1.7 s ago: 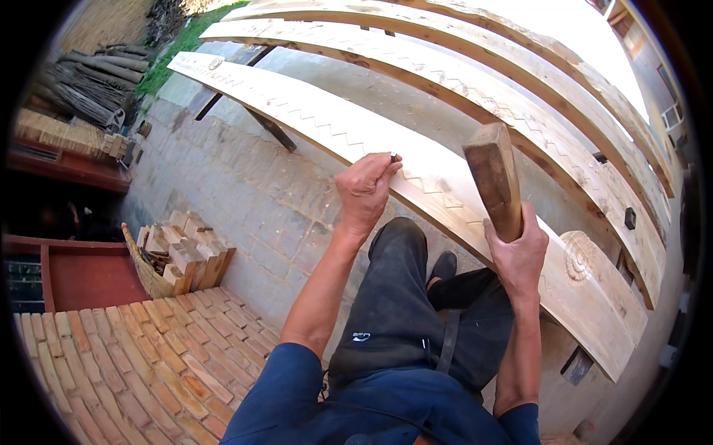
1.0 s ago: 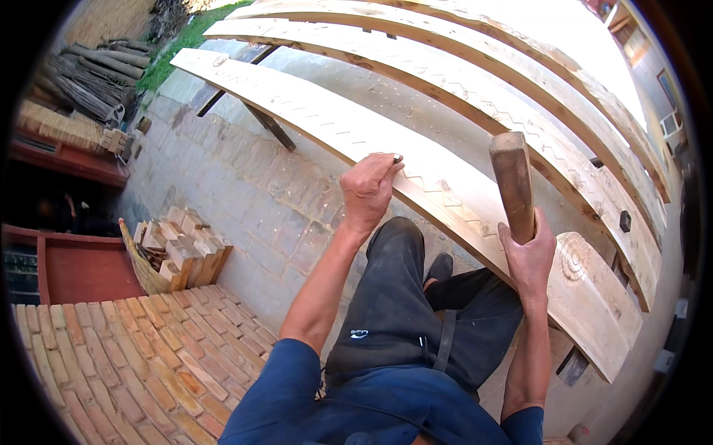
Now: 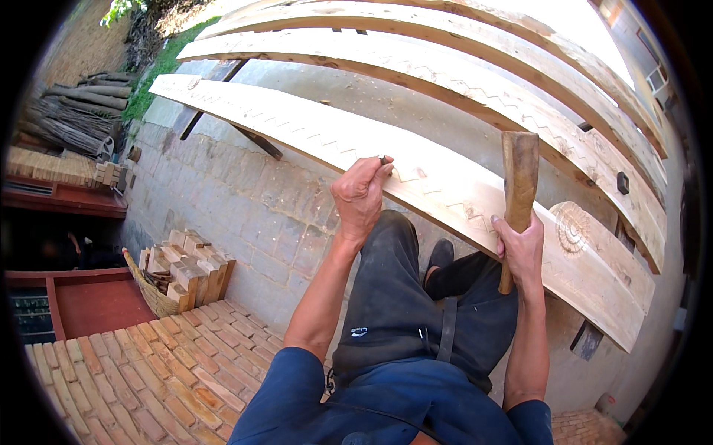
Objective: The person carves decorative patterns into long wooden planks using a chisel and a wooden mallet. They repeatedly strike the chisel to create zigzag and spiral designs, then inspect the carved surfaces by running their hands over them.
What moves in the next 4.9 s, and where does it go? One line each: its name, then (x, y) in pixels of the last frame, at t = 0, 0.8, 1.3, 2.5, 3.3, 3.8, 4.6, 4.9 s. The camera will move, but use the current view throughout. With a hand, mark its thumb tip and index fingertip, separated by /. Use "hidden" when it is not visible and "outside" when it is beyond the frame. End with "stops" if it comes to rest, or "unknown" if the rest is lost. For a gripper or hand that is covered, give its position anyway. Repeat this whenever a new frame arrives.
wooden mallet: (517, 202) (439, 169) (530, 203) (519, 203) (514, 151) (534, 208) (528, 207) (531, 189)
small metal chisel: (384, 161) (376, 161) (370, 161) (407, 173) (415, 175) (405, 174) (429, 183) (434, 186)
left hand: (388, 167)/(385, 162) (389, 168)/(387, 164) (374, 158)/(371, 153) (409, 177)/(407, 173) (416, 180)/(413, 174) (409, 175)/(410, 171) (432, 188)/(430, 184) (434, 189)/(433, 185)
right hand: (495, 217)/(504, 215) (472, 182)/(474, 170) (506, 216)/(514, 213) (497, 219)/(507, 211) (510, 189)/(529, 180) (511, 220)/(517, 220) (505, 221)/(514, 212) (510, 218)/(525, 207)

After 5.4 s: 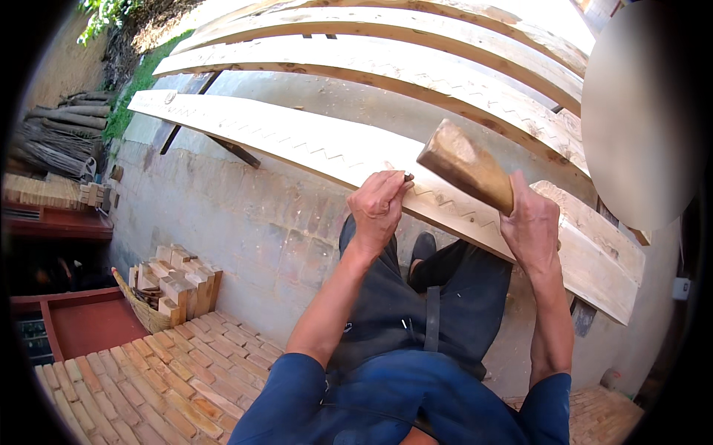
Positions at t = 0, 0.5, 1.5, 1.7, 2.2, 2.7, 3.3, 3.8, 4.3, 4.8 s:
wooden mallet: (477, 172) (529, 206) (522, 203) (516, 189) (484, 203) (480, 280) (411, 314) stops
small metal chisel: (408, 178) (396, 181) (422, 188) (424, 190) (379, 195) (338, 200) (374, 246) (377, 246) (384, 241) (382, 243)
left hand: (405, 182)/(403, 177) (401, 182)/(399, 177) (422, 193)/(422, 187) (423, 193)/(423, 188) (427, 196)/(428, 188) (338, 197)/(342, 194) (376, 244)/(380, 243) (380, 246)/(383, 244) (388, 244)/(389, 243) (387, 245)/(389, 244)
right hand: (500, 206)/(509, 189) (504, 218)/(510, 218) (499, 220)/(508, 217) (501, 216)/(512, 212) (514, 232)/(522, 215) (471, 303)/(483, 300) (426, 331)/(435, 320) (426, 329)/(434, 319) (426, 325)/(435, 317) (429, 329)/(439, 318)

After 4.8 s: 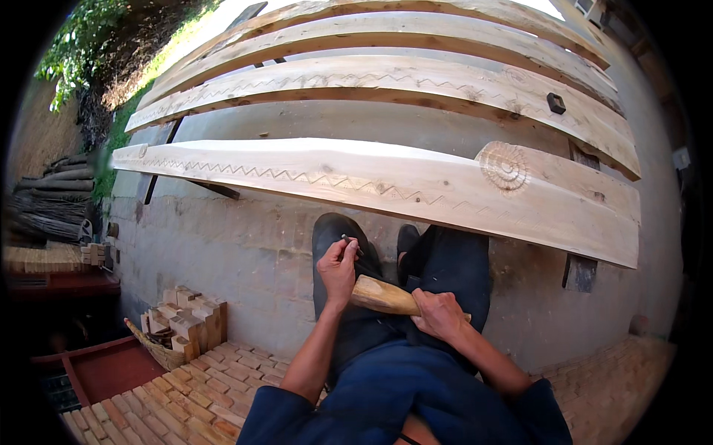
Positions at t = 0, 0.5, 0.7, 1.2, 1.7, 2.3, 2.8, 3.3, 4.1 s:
wooden mallet: (393, 299) (403, 281) (420, 267) (412, 268) (459, 254) (560, 298) (479, 267) (494, 249) hidden
small metal chisel: (349, 240) (345, 240) (347, 242) hidden hidden hidden hidden (469, 243) hidden
left hand: (353, 241)/(356, 240) (349, 243)/(354, 239) (349, 247)/(358, 236) (370, 255)/(382, 259) (389, 272)/(400, 270) (405, 265)/(415, 266) (441, 253)/(447, 250) (493, 264)/(499, 258) (526, 206)/(525, 197)
right hand: (415, 315)/(422, 303) (415, 307)/(426, 292) (424, 298)/(435, 284) (413, 299)/(425, 286) (449, 284)/(467, 277) (552, 286)/(547, 292) (455, 293)/(462, 292) (483, 284)/(506, 269) unknown

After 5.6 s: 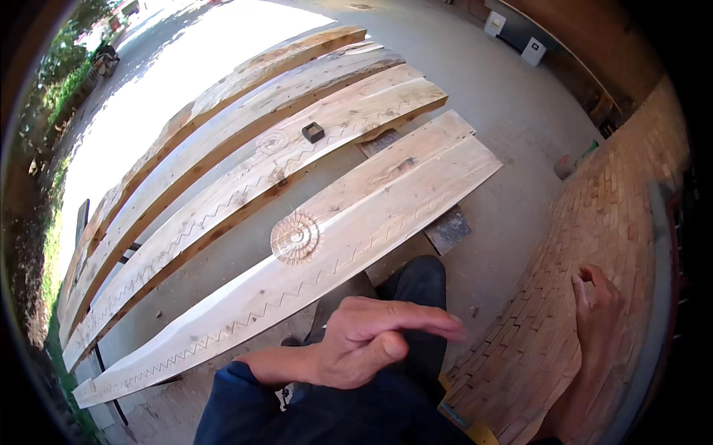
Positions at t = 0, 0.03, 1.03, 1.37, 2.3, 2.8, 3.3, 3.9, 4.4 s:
small black box: (313, 132) (313, 132) (316, 132) (336, 127) (656, 276) hidden hidden hidden hidden
long plank with carved rosette and zigzag: (245, 306) (245, 306) (245, 306) (245, 306) (245, 306) (245, 306) (245, 306) (245, 306) (260, 253)
left hand: (398, 339)/(447, 318) (389, 386)/(470, 351) (326, 140)/(302, 119) (340, 138)/(320, 111) (407, 274)/(420, 243) (343, 285)/(348, 262) (311, 292)/(310, 274) (267, 308)/(235, 274) (276, 328)/(248, 293)
right hand: (577, 281)/(585, 272) (558, 275)/(566, 266) (436, 352)/(440, 350) (439, 340)/(445, 336) (649, 284)/(662, 284) unknown

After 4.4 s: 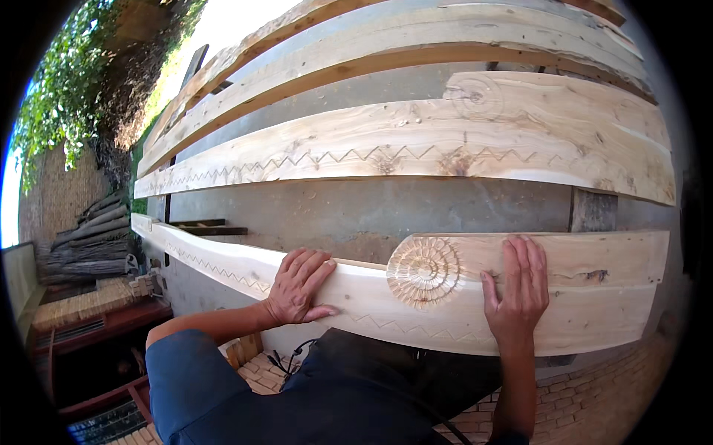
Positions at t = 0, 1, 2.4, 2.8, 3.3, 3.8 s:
long plank with carved rosette and zigzag: (351, 294) (266, 279) (303, 296) stops
left hand: (337, 313)/(331, 263) (362, 320)/(366, 273) (274, 251)/(268, 262) (257, 250)/(249, 265) (258, 249)/(250, 263) (255, 243)/(251, 259)
right hand: (488, 271)/(507, 244) (528, 263)/(545, 235) (466, 333)/(449, 335) (461, 329)/(448, 325) (462, 324)/(449, 314) (463, 320)/(460, 322)

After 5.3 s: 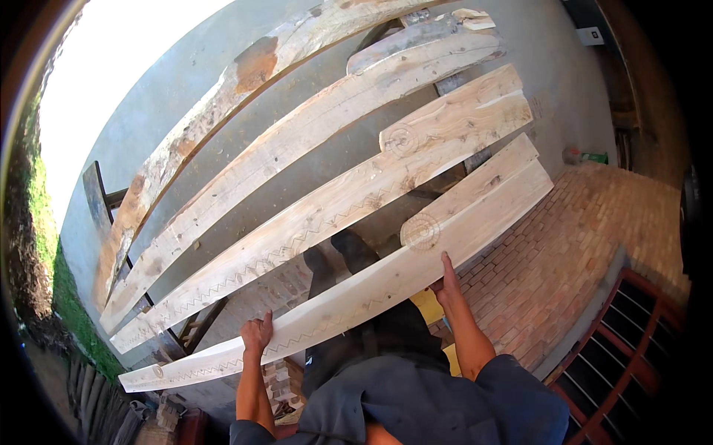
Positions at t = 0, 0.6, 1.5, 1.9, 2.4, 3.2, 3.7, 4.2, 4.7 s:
long plank with carved rosette and zigzag: (340, 308) (336, 301) (338, 252) (306, 164) (299, 166) (292, 152) stops
long knotty plank with zigzag pattern: (306, 222) (306, 222) (306, 222) (306, 222) (306, 222) (315, 219) (311, 218) (338, 264) (339, 266)
left hand: (268, 313)/(262, 327) (252, 301)/(249, 317) (237, 252)/(233, 272) (199, 186)/(198, 207) (211, 183)/(210, 181) (254, 244)/(242, 234) (234, 234)/(229, 247) (269, 277)/(268, 289) (290, 200)/(284, 186)
right hand: (443, 252)/(432, 252) (449, 253)/(441, 252) (462, 213)/(454, 210) (418, 119)/(408, 125) (406, 148)/(401, 157) (396, 184)/(382, 188) (393, 178)/(382, 181) (415, 220)/(405, 221) (428, 222)/(435, 226)

